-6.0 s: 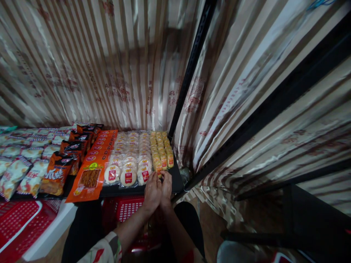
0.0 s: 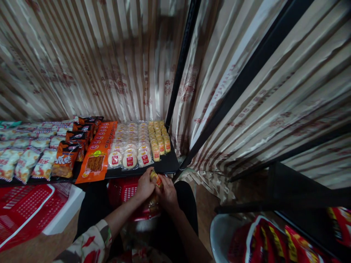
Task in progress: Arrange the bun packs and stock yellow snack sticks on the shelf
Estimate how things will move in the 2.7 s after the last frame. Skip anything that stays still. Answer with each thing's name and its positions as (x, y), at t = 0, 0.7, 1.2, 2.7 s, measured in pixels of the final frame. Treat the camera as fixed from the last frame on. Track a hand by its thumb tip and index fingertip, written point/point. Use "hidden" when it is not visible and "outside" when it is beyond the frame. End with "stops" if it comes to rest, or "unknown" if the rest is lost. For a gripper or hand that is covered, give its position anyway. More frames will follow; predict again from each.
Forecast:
yellow snack stick pack: (156, 179) (164, 162) (164, 155) (162, 151)
left hand: (154, 177)/(154, 168) (159, 166)/(162, 160) (161, 164)/(161, 158) (159, 163)/(162, 157)
right hand: (157, 185)/(157, 175) (163, 167)/(166, 161) unknown

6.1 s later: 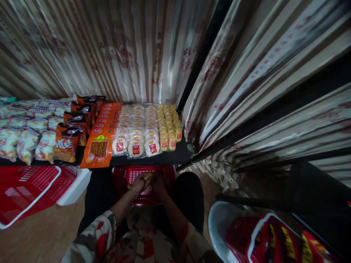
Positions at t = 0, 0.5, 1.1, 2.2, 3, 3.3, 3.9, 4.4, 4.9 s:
yellow snack stick pack: (148, 178) (147, 181) (148, 181) (158, 179) (167, 163) (172, 158) (181, 150) (183, 144) (182, 142)
left hand: (148, 179)/(149, 174) (146, 181)/(148, 175) (145, 179)/(148, 179) (159, 182)/(157, 184) (167, 172)/(168, 167) (169, 168)/(173, 162) (176, 158)/(177, 151) (177, 153)/(179, 148) (175, 153)/(179, 147)

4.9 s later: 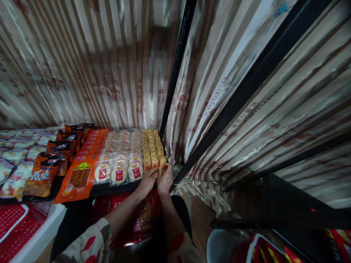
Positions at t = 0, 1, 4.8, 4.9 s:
left hand: (156, 174)/(160, 168) (157, 176)/(159, 168) (123, 211)/(123, 203) (123, 211)/(123, 202)

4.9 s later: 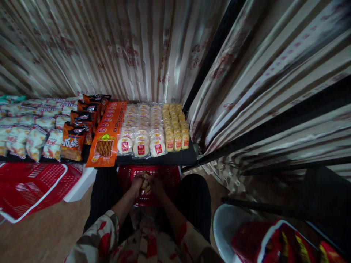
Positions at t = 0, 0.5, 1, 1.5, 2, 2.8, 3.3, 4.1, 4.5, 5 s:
yellow snack stick pack: (146, 183) (148, 182) (150, 185) (152, 186) (154, 184) (159, 187) (163, 180) (172, 164) (173, 156) (171, 151)
left hand: (145, 180)/(144, 173) (148, 180)/(148, 173) (150, 183)/(152, 177) (152, 185)/(156, 182) (152, 185)/(158, 185) (156, 181)/(159, 186) (166, 188)/(164, 180) (171, 171)/(169, 167) (168, 162)/(169, 156) (167, 158)/(169, 151)
right hand: (150, 181)/(146, 180) (155, 183)/(149, 177) (158, 187)/(153, 180) (160, 189)/(154, 181) (160, 190)/(155, 181) (160, 186)/(158, 174) (165, 179)/(166, 168) (176, 174)/(176, 169) (177, 164)/(177, 158) (177, 158)/(176, 153)

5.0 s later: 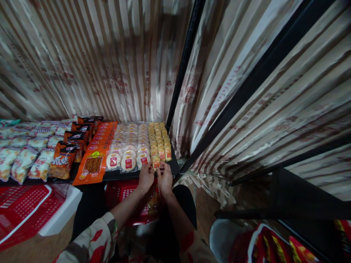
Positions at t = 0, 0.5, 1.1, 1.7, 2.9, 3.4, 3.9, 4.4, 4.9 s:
yellow snack stick pack: hidden hidden hidden hidden hidden hidden (141, 194) (152, 191) (146, 192)
left hand: (152, 169)/(154, 163) (151, 170)/(152, 161) (152, 171)/(153, 163) (148, 183)/(153, 184) unknown
right hand: (160, 169)/(159, 164) (158, 168)/(158, 163) (157, 168)/(156, 165) (158, 178)/(157, 175) unknown

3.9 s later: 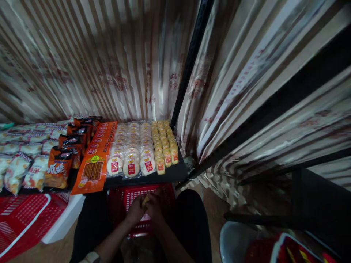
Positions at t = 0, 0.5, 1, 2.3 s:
yellow snack stick pack: (146, 200) (157, 197) (151, 201) (167, 185)
left hand: (144, 206)/(145, 202) (152, 207)/(154, 203) (149, 209)/(149, 204) (165, 196)/(164, 192)
right hand: (143, 199)/(143, 196) (156, 204)/(156, 199) unknown

